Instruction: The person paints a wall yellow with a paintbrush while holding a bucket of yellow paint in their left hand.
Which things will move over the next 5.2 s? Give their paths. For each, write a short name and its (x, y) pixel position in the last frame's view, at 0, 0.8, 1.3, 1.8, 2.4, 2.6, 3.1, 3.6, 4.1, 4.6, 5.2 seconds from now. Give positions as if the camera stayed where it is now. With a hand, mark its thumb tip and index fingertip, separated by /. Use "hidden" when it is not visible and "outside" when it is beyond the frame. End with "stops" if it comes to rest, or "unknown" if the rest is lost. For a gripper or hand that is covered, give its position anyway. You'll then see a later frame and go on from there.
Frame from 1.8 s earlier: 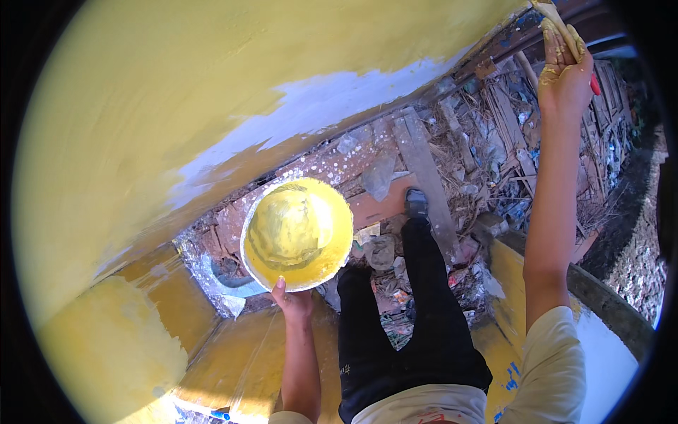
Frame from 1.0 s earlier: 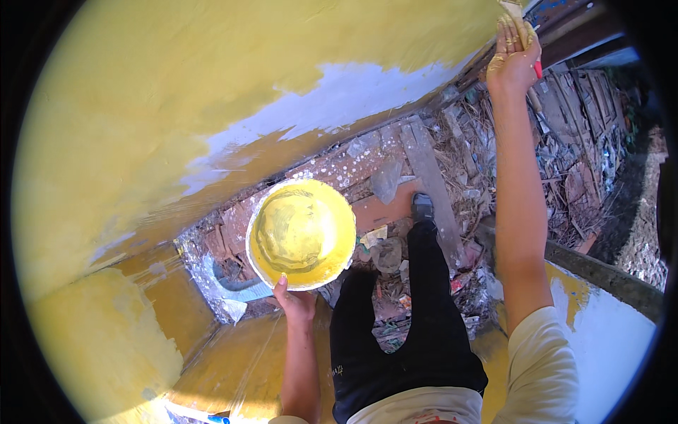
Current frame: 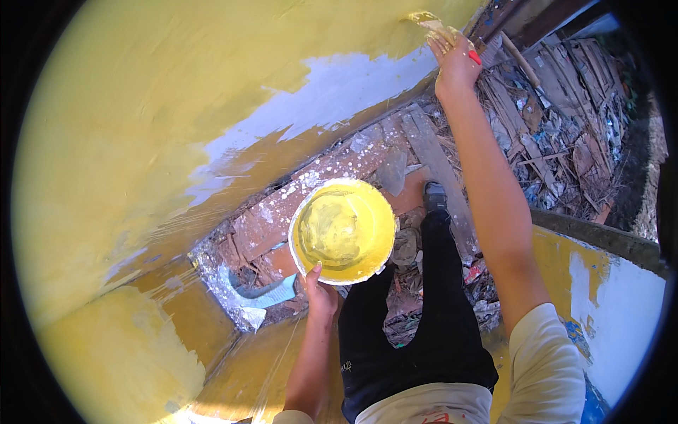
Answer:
white bucket of yellow paint: (342, 231) (341, 227) (341, 225) (373, 201) (371, 198) (370, 201) (371, 200) (370, 204) (375, 203) (374, 206) (362, 215)
paintbrush with red-tipped handle: (446, 34) (510, 1) (457, 26) (459, 60) (458, 61) (488, 13) (466, 53) (469, 40) (496, 17) (541, 8) (474, 25)
right hand: (457, 37)/(449, 34) outside (477, 27)/(464, 25) (477, 52)/(468, 50) (476, 58)/(466, 56) (501, 16)/(490, 12) (479, 48)/(471, 48) (483, 40)/(475, 37) (510, 24)/(500, 18) (540, 2)/outside (491, 27)/(478, 23)

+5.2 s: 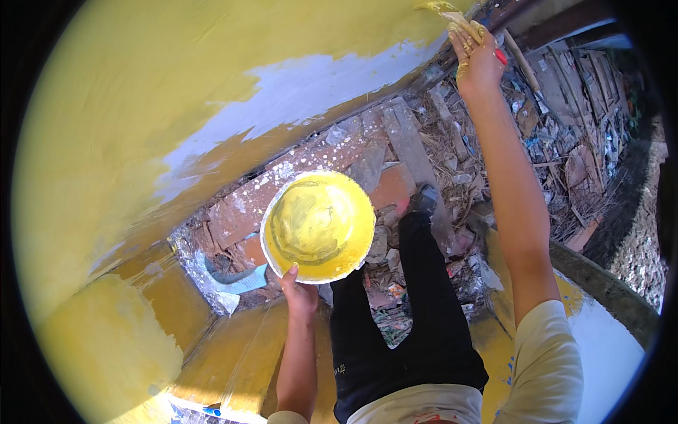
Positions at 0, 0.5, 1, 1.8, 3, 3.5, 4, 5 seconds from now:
white bucket of yellow paint: (318, 227) (300, 235) (284, 245) (282, 218) (285, 235) (286, 230) (280, 212) (275, 235)
paintbrush with red-tipped handle: (464, 24) (405, 69) (364, 95) (305, 212) (405, 47) (399, 83) (322, 210) (372, 64)
left hand: (293, 267)/(293, 245) (277, 277)/(278, 255) (268, 287)/(267, 267) (273, 265)/(264, 243) (270, 272)/(267, 254) (272, 268)/(267, 249) (277, 253)/(260, 236) (270, 274)/(261, 258)
right hand: (485, 29)/(470, 22) (422, 68)/(412, 68) (382, 101)/(371, 99) (315, 224)/(319, 221) (421, 56)/(414, 53) (425, 98)/(414, 90) (331, 217)/(332, 213) (392, 60)/(386, 62)

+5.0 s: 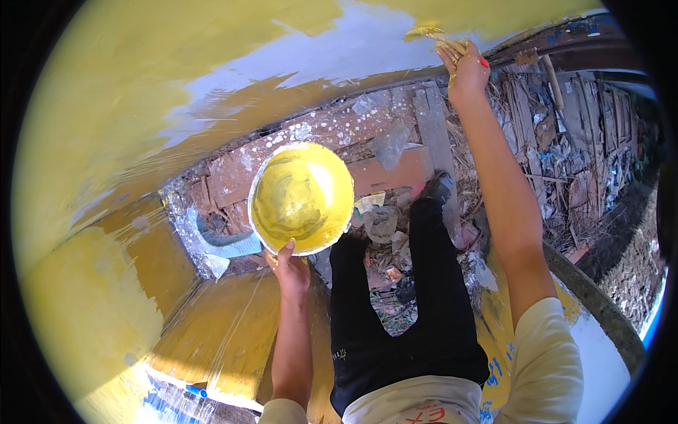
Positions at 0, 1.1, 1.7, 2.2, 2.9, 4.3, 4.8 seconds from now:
white bucket of yellow paint: (301, 198) (316, 196) (298, 194) (295, 202) hidden (350, 168) (350, 167)
paintbrush with red-tipped handle: (445, 41) (444, 56) (447, 68) (470, 71) (475, 66) (456, 68) (493, 67)
left hand: (290, 243)/(278, 223) (300, 236)/(296, 218) (280, 238)/(275, 217) (276, 243)/(272, 222) unknown
right hand: (468, 44)/(458, 43) (455, 61)/(448, 62) (458, 70)/(448, 67) (486, 85)/(471, 74) (489, 77)/(480, 72) (470, 80)/(459, 75) (507, 83)/(496, 74)

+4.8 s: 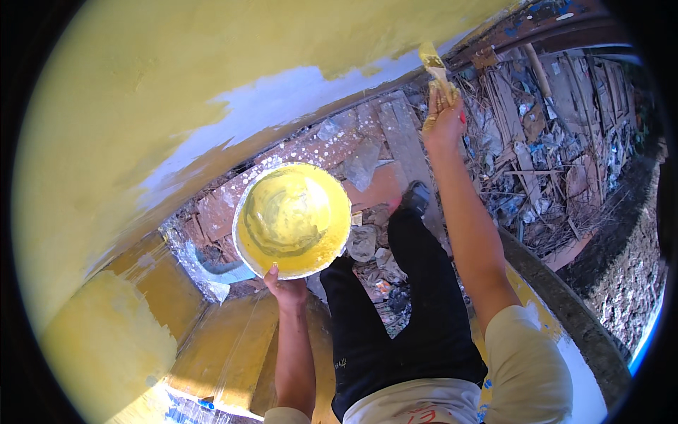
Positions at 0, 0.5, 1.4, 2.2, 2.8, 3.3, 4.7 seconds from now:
white bucket of yellow paint: (291, 220) (295, 222) (292, 244) (281, 262) (294, 253) (274, 250) (272, 245)
paintbrush with red-tipped handle: (441, 76) (472, 70) (347, 112) (487, 67) (464, 72) (452, 74) (316, 146)
left hand: (272, 267)/(273, 238) (273, 267)/(276, 237) (269, 283)/(272, 256) (262, 300)/(262, 276) (271, 293)/(270, 266) (256, 292)/(255, 265) (254, 286)/(253, 262)
right hand: (459, 93)/(447, 83) (484, 84)/(475, 77) (362, 123)/(357, 116) (504, 88)/(494, 76) (483, 77)/(472, 77) (473, 79)/(461, 82) (359, 159)/(347, 144)

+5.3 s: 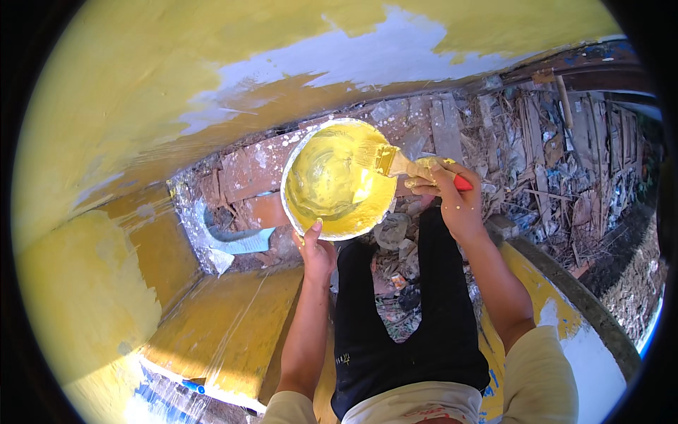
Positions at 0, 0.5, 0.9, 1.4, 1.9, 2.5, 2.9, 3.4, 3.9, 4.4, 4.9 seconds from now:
white bucket of yellow paint: (339, 180) (323, 210) (338, 225) (331, 220) (325, 227) (326, 228) (324, 231) (322, 233) (326, 222) (329, 194) (324, 193)
paintbrush with red-tipped handle: (407, 166) (496, 52) (461, 53) (463, 52) (459, 58) (490, 47) (460, 51) (448, 56) (477, 43) (383, 201) (415, 173)
left hand: (317, 222)/(309, 200) (303, 248)/(299, 228) (318, 262)/(314, 244) (310, 259)/(304, 236) (303, 265)/(298, 243) (304, 269)/(299, 245) (302, 272)/(298, 247) (301, 273)/(298, 249) (303, 264)/(298, 239) (311, 245)/(294, 213) (301, 243)/(292, 215)
right hand: (434, 169)/(423, 167) (524, 78)/(510, 67) (480, 61)/(471, 57) (485, 68)/(476, 60) (478, 68)/(472, 63) (515, 78)/(503, 64) (486, 62)/(475, 56) (467, 62)/(460, 60) (501, 55)/(488, 50) (394, 208)/(395, 205) (443, 173)/(437, 172)

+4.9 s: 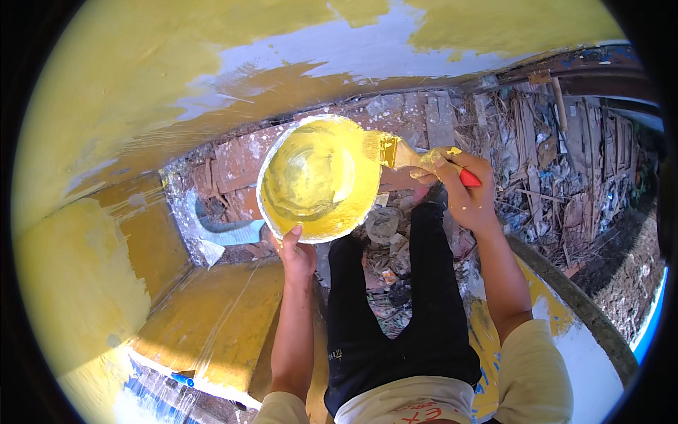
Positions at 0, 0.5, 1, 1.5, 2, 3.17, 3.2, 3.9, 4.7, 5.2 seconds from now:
white bucket of yellow paint: (320, 179) (299, 193) (281, 211) (283, 214) (288, 216) hidden hidden (278, 223) (281, 226) (285, 223)
paintbrush with red-tipped handle: (413, 158) (475, 30) (466, 35) (465, 42) (460, 51) (410, 78) (408, 78) (430, 24) (415, 40) (414, 44)
left hand: (296, 228)/(287, 201) (276, 240)/(270, 214) (264, 256)/(257, 230) (263, 263)/(262, 235) (265, 261)/(267, 235) unknown
right hand: (441, 159)/(435, 159) (506, 49)/(494, 44) (490, 57)/(479, 50) (489, 63)/(481, 55) (474, 76)/(470, 68) (429, 85)/(424, 79) (423, 85)/(418, 81) (458, 36)/(446, 23) (439, 49)/(428, 40) (435, 61)/(424, 54)

